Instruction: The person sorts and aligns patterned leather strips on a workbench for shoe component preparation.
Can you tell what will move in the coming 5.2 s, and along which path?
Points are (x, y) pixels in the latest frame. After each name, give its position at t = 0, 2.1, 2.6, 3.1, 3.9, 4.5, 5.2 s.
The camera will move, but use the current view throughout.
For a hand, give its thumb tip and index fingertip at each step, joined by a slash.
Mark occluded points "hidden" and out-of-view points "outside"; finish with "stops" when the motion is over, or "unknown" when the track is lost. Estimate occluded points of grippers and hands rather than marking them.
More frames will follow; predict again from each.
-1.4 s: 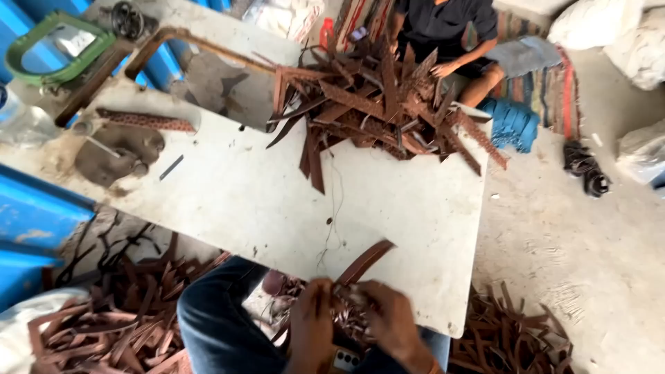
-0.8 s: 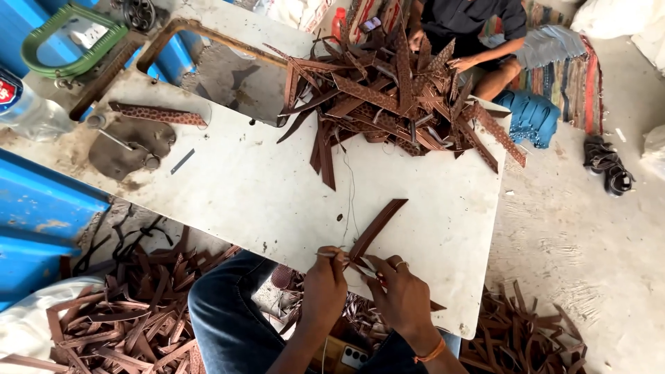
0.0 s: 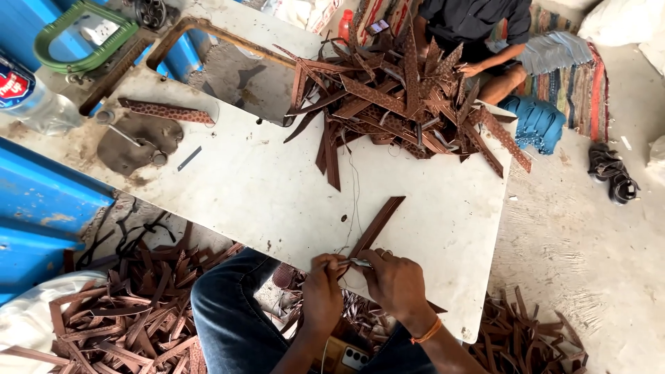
small red-handled thread snips: (361, 263) hidden (431, 132) (407, 250) (430, 285) (436, 271) (409, 261)
brown V-shaped leather strap: hidden hidden hidden (382, 228) (383, 269) (387, 250) (374, 244)
left hand: (333, 260)/(338, 260) outside unknown
right hand: (359, 267)/(361, 257) (404, 142)/(411, 116) (422, 143)/(436, 123) (403, 248)/(403, 238) (407, 282)/(403, 270) (415, 268)/(405, 260) (393, 262)/(409, 248)

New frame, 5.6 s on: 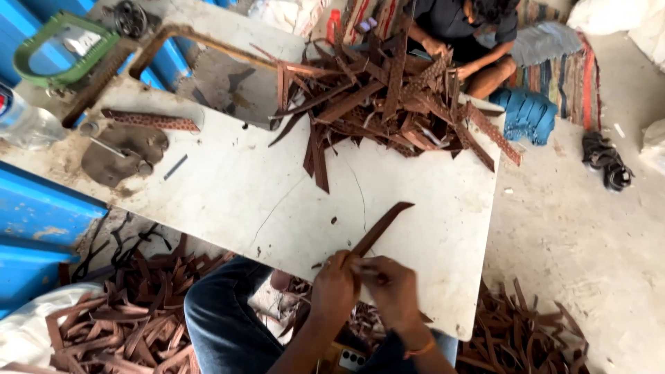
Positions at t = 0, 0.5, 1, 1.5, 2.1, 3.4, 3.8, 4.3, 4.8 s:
brown V-shaped leather strap: (368, 242) (364, 240) (366, 240) (361, 237) (359, 233) (366, 241) (360, 240) (354, 239) (370, 244)
left hand: (361, 272)/(354, 259) (350, 262)/(352, 258) (351, 273)/(351, 259) (348, 262)/(347, 258) (345, 272)/(346, 259) (351, 267)/(350, 263) (342, 259)/(344, 262) (334, 260)/(339, 262) (328, 259)/(333, 261)
right hand: (364, 268)/(365, 263) (363, 282)/(371, 262) (370, 273)/(370, 266) (370, 271)/(369, 264) (373, 270)/(373, 261) (373, 269)/(371, 263) (367, 269)/(368, 261) (369, 265)/(371, 258) (368, 273)/(379, 267)

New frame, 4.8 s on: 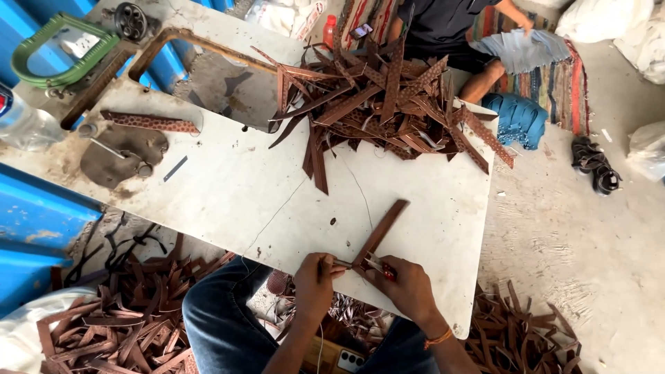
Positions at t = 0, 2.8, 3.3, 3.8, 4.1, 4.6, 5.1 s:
small red-handled thread snips: (379, 266) (406, 290) (407, 301) (403, 210) (428, 214) (421, 263) (403, 262)
brown V-shaped leather strap: hidden (427, 236) (352, 252) (380, 245) (381, 240) (386, 242) (388, 237)
left hand: (329, 260)/(334, 263) (372, 294)/(366, 288) (354, 260)/(371, 261) unknown
right hand: (369, 274)/(380, 268) (395, 292)/(404, 282) (401, 299)/(405, 290) (399, 211)/(398, 199) (415, 218)/(416, 212) (409, 264)/(414, 260) (388, 259)/(381, 258)

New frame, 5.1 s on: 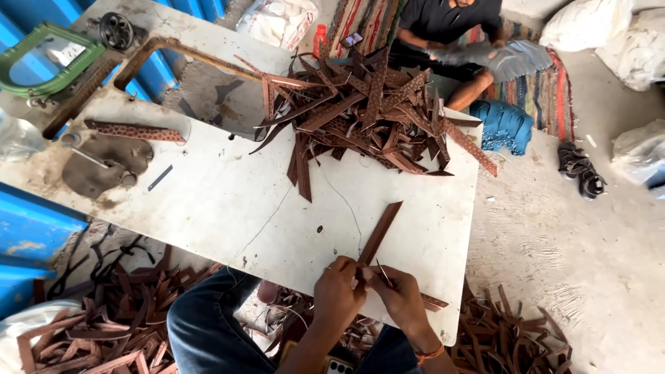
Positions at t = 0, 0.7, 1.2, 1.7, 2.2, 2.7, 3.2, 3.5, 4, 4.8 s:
left hand: (366, 283)/(360, 272) (362, 270)/(358, 271) (363, 275)/(360, 270) (361, 285)/(361, 272) (360, 267)/(354, 266) (356, 276)/(355, 269) (357, 268)/(354, 268) (361, 283)/(359, 273) (357, 270)/(354, 271) (352, 267)/(351, 273)
right hand: (369, 272)/(363, 270) (383, 284)/(381, 276) (380, 283)/(379, 276) (377, 281)/(378, 276) (377, 280)/(380, 272) (376, 277)/(376, 273) (380, 280)/(378, 270) (379, 277)/(377, 269) (379, 282)/(378, 272) (379, 282)/(378, 273)

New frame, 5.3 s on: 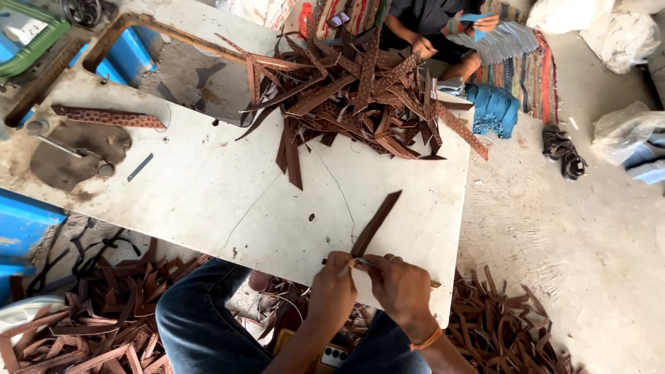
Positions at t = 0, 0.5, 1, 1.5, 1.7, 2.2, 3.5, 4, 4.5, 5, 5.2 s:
small red-handled thread snips: (367, 264) (369, 268) (371, 270) (370, 266) (373, 268) (368, 266) (364, 268) (366, 267) (357, 261) (391, 262) (374, 251)
brown V-shaped leather strap: (368, 234) (371, 239) (368, 242) (368, 241) (370, 242) (366, 235) (362, 238) (354, 239) (351, 235) (365, 231) (359, 229)
left hand: (348, 266)/(346, 265) (344, 261)/(344, 263) (340, 258)/(343, 263) (341, 258)/(343, 263) (341, 259)/(343, 263) (340, 258)/(344, 264) (339, 260)/(337, 264) (336, 260)/(334, 260) (335, 260)/(335, 264) (306, 302)/(311, 301) (322, 307)/(326, 306)
right hand: (368, 266)/(367, 260) (368, 273)/(369, 265) (367, 270)/(369, 262) (369, 270)/(371, 260) (371, 271)/(374, 259) (367, 268)/(367, 260) (363, 273)/(367, 264) (362, 271)/(368, 263) (359, 264)/(360, 259) (380, 258)/(385, 241) (369, 248)/(368, 231)

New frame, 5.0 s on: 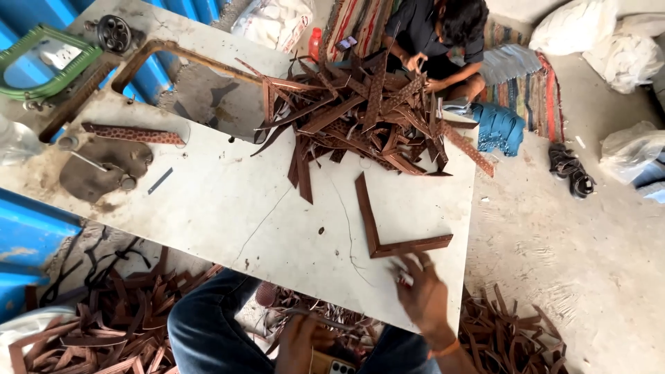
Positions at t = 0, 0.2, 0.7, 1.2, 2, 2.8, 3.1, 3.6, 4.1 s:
small red-handled thread snips: (401, 272) (383, 262) (391, 268) (399, 274) (400, 270) (378, 278) (390, 283) (369, 279) (366, 278)
brown V-shaped leather strap: hidden hidden hidden (372, 240) (355, 248) (357, 245) (363, 247) stops
left hand: (316, 312)/(320, 311) (330, 319)/(335, 318) (330, 328)/(333, 328) (351, 321)/(353, 319) (358, 276)/(351, 268) (351, 273)/(349, 269) (354, 270)/(351, 273) (354, 277)/(351, 275) (351, 279)/(349, 274)
right hand: (390, 268)/(395, 252) (379, 259)/(378, 242) (314, 256)/(315, 235) (398, 270)/(400, 258) (397, 277)/(397, 258) (372, 278)/(372, 266) (375, 283)/(379, 268) (373, 286)/(374, 275) (375, 280)/(373, 276)

